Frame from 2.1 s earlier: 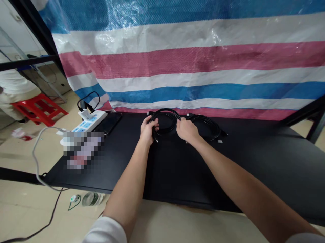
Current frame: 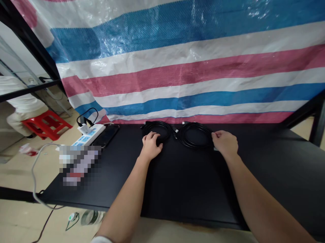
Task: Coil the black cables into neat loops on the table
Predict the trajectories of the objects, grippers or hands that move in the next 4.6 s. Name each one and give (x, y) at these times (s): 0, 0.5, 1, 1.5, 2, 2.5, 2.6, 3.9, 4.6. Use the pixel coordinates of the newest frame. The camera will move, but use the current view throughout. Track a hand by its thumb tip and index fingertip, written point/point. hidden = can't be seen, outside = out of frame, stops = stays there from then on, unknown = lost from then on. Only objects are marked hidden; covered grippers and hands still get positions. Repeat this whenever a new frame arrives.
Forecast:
black cable: (196, 136) (196, 134) (200, 132) (195, 135) (175, 129) (158, 130) (157, 129) (182, 129) (190, 132)
left hand: (160, 145)/(161, 136) (159, 138)/(157, 132) (164, 137)/(160, 127) (176, 140)/(172, 133) (136, 120)/(141, 132) (124, 123)/(129, 135) (119, 124)/(125, 134) unknown
right hand: (211, 134)/(210, 134) (209, 134)/(210, 134) (219, 123)/(221, 123) (205, 128)/(205, 126) (217, 132)/(215, 131) (210, 136)/(209, 137) (211, 135)/(211, 136) (211, 122)/(212, 135) (205, 123)/(207, 131)

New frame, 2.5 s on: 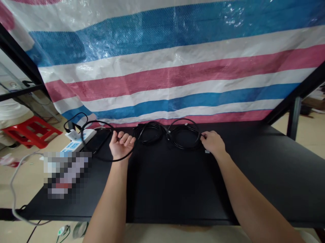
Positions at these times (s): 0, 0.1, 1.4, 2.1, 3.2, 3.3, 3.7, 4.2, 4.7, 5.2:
black cable: (150, 133) (148, 132) (172, 131) (179, 134) (175, 142) (172, 144) (165, 151) (154, 141) (144, 130) (145, 134)
right hand: (200, 136)/(199, 137) (201, 135)/(201, 136) (198, 123)/(201, 136) (193, 125)/(196, 132) (179, 139)/(187, 148) (176, 139)/(182, 146) (170, 152)/(179, 155) (167, 143)/(170, 145) (154, 125)/(156, 130) (155, 132)/(157, 129)

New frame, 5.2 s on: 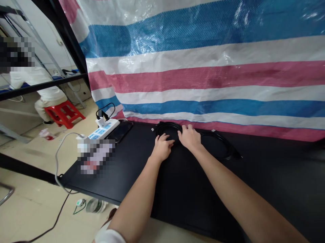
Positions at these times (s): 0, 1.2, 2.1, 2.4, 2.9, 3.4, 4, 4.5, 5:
black cable: (216, 145) (213, 144) (222, 143) (215, 141) (202, 140) (202, 132) (205, 133) (211, 132) (226, 136)
left hand: (170, 145)/(176, 143) (175, 143)/(176, 140) (186, 142)/(183, 130) (191, 143)/(190, 140) (169, 132)/(170, 132) (151, 123)/(154, 128) (158, 126)/(158, 131) (162, 126)/(162, 132) (179, 134)/(178, 138)
right hand: (179, 131)/(181, 129) (225, 146)/(227, 143) (235, 140)/(231, 135) (221, 144)/(212, 142) (227, 146)/(224, 144) (249, 138)/(255, 141) (252, 134)/(254, 140) (256, 128)/(246, 141) (232, 132)/(237, 138)

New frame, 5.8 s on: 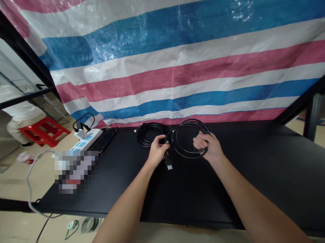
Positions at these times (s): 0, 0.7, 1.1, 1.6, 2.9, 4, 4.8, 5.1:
black cable: (189, 139) (171, 142) (158, 139) (148, 133) (181, 140) (179, 133) (161, 132) (167, 133)
left hand: (172, 142)/(167, 137) (160, 133)/(154, 145) (148, 130)/(145, 132) (148, 139)/(140, 134) (142, 141)/(145, 141) (157, 135)/(156, 141) (123, 137)/(124, 138) (127, 136)/(128, 137)
right hand: (195, 135)/(204, 140) (178, 139)/(183, 145) (167, 136)/(170, 141) (155, 129)/(159, 126) (190, 139)/(189, 139) (203, 126)/(199, 126) unknown

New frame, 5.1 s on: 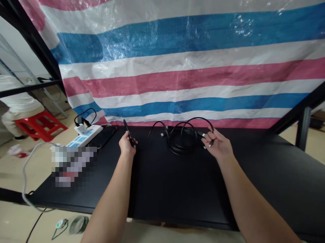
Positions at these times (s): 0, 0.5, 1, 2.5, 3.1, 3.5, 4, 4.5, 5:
black cable: (168, 132) (169, 133) (172, 133) (172, 139) (160, 146) (146, 147) (144, 146) (142, 139) (147, 138)
left hand: (128, 133)/(129, 134) (135, 130)/(135, 134) (143, 131)/(140, 136) (159, 135)/(157, 130) (147, 137)/(149, 133) (135, 141)/(134, 137) (159, 152)/(159, 147) (150, 148)/(154, 143) (156, 147)/(156, 141)
right hand: (210, 128)/(208, 130) (184, 144)/(189, 141) (188, 134)/(189, 144) (180, 134)/(182, 144) (168, 147)/(169, 137) (166, 152)/(165, 147) (173, 148)/(170, 146) (181, 143)/(180, 141) (180, 144)/(184, 148)

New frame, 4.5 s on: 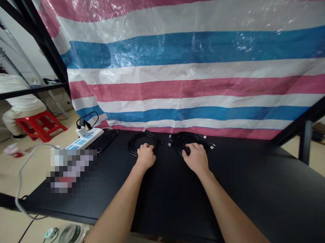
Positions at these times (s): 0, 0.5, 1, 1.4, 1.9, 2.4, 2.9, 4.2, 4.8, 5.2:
black cable: (190, 145) (192, 147) (191, 148) (191, 148) (191, 148) (175, 142) (165, 144) (170, 143) (170, 134) (179, 135)
black cable: (144, 144) (149, 143) stops
left hand: (151, 154)/(155, 149) (157, 153)/(157, 147) (150, 146)/(152, 145) (151, 148)/(153, 146) (175, 155)/(173, 152) (138, 133)/(139, 145) (127, 134)/(130, 143) (117, 139)/(122, 144) (130, 136)/(129, 140) (144, 134)/(146, 141)
right hand: (183, 150)/(182, 148) (182, 151)/(186, 156) (202, 149)/(203, 148) (204, 145)/(205, 146) (206, 138)/(202, 138) (211, 145)/(208, 142) (210, 146)/(210, 145) (216, 141)/(222, 144) (214, 136)/(208, 143) (190, 143)/(200, 145)

